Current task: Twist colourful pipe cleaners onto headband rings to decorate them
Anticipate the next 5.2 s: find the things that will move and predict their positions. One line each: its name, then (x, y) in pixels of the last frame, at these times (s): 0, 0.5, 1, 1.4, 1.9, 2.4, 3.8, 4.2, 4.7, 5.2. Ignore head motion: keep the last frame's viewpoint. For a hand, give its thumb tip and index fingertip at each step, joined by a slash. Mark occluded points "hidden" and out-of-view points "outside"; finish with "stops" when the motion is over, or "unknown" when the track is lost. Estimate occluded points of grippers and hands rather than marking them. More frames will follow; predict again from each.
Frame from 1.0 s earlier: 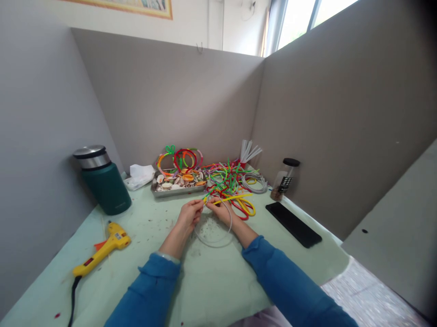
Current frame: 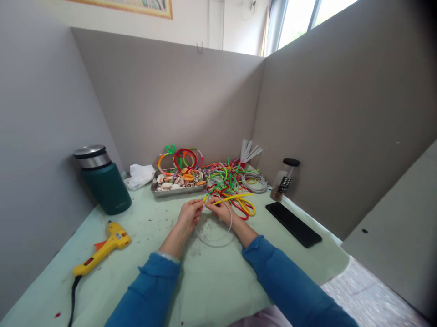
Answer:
yellow pipe cleaner: (229, 197) (229, 197) (227, 195) (226, 196) (217, 186) (219, 186) (202, 184) (190, 188) (187, 189) (210, 187)
left hand: (206, 201)/(202, 202) (206, 200)/(201, 204) (206, 202)/(200, 207) (208, 203)/(203, 208) (213, 208)/(208, 211) (212, 207)/(207, 213) (210, 207)/(205, 210) (207, 206)/(206, 208) (209, 206)/(206, 208) (211, 203)/(205, 210)

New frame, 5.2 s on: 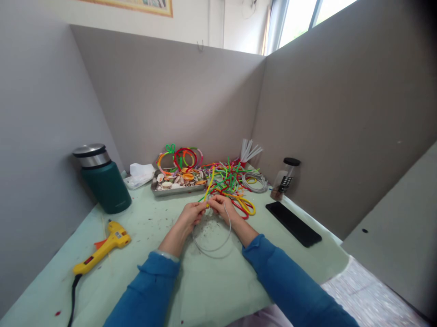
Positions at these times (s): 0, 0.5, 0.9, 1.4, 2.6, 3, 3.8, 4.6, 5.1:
yellow pipe cleaner: (210, 186) (221, 189) (225, 191) (227, 197) (227, 199) (225, 197) (224, 195) (223, 196) (213, 186)

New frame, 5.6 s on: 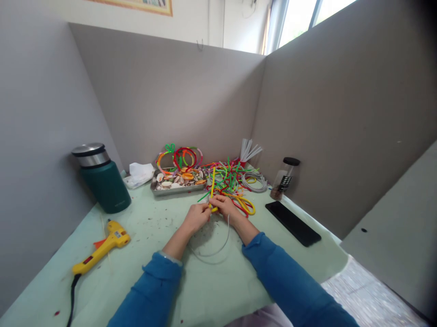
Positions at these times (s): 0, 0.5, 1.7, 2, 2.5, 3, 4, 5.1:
grey headband ring: (209, 230) (209, 232) (213, 221) (213, 219) (209, 216) (207, 208) (214, 217) (210, 212)
yellow pipe cleaner: (212, 189) (210, 190) (224, 193) (225, 194) (222, 196) (224, 195) (220, 194) (221, 201)
left hand: (208, 210)/(210, 219) (209, 210)/(210, 220) (208, 198)/(207, 200) (208, 198)/(206, 200) (206, 196)/(202, 202) (205, 197)/(200, 204) (206, 200)/(202, 202) (206, 203)/(205, 208)

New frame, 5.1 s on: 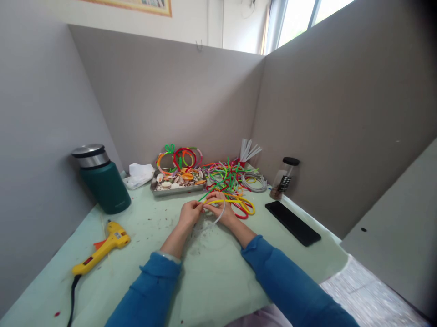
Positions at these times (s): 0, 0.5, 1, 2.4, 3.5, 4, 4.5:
grey headband ring: (210, 213) (212, 214) (211, 215) (206, 218) (215, 225) (212, 239) (214, 229)
yellow pipe cleaner: (221, 201) (222, 202) (214, 204) (195, 189) (197, 187) (208, 194) (220, 192)
left hand: (206, 204)/(205, 209) (212, 210)/(210, 210) (209, 204)/(205, 211) (208, 202)/(204, 211) (207, 204)/(205, 207) (217, 212)/(212, 218) (211, 204)/(206, 206)
right hand: (205, 204)/(205, 206) (206, 203)/(207, 207) (207, 203)/(207, 200) (209, 201)/(210, 204) (210, 201)/(209, 202) (208, 202)/(206, 206) (212, 198)/(213, 204)

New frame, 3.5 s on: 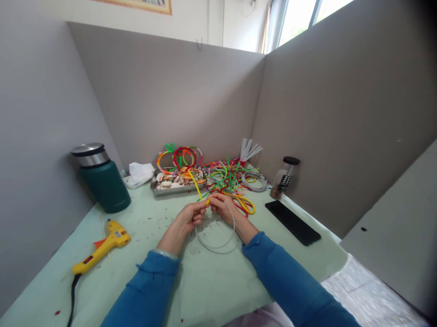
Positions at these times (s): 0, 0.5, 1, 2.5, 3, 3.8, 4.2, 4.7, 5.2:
grey headband ring: (215, 224) (212, 238) (214, 228) (211, 216) (207, 210) (206, 209) (208, 210) (211, 212) (211, 215)
yellow pipe cleaner: (197, 186) (208, 193) (220, 192) (219, 202) (218, 201) (218, 199) (216, 211) stops
left hand: (207, 203)/(205, 206) (217, 211)/(212, 218) (211, 203)/(206, 205) (206, 197)/(201, 203) (204, 197)/(199, 204) (202, 202)/(201, 205) (203, 203)/(200, 206) (206, 203)/(203, 206) (206, 202)/(204, 207)
right hand: (210, 200)/(209, 201) (208, 201)/(206, 206) (212, 197)/(213, 203) (204, 206)/(202, 208) (205, 204)/(203, 205) (205, 204)/(203, 203) (204, 206)/(202, 206) (207, 203)/(205, 198) (208, 203)/(205, 199)

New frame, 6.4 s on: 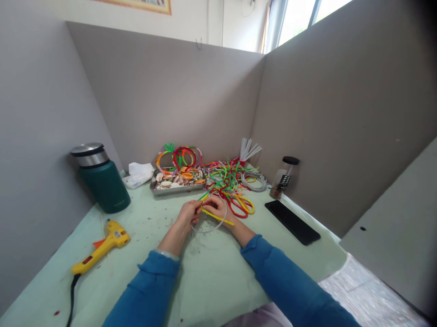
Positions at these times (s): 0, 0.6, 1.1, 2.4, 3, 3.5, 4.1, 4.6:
grey headband ring: (209, 214) (209, 215) (209, 215) (210, 220) (212, 224) stops
yellow pipe cleaner: (216, 217) (217, 208) (217, 206) (219, 209) (211, 191) (202, 186) (196, 188) (198, 186)
right hand: (204, 207)/(203, 206) (203, 207)/(201, 207) (204, 205)/(205, 199) (204, 204)/(206, 202) (208, 201)/(213, 206) stops

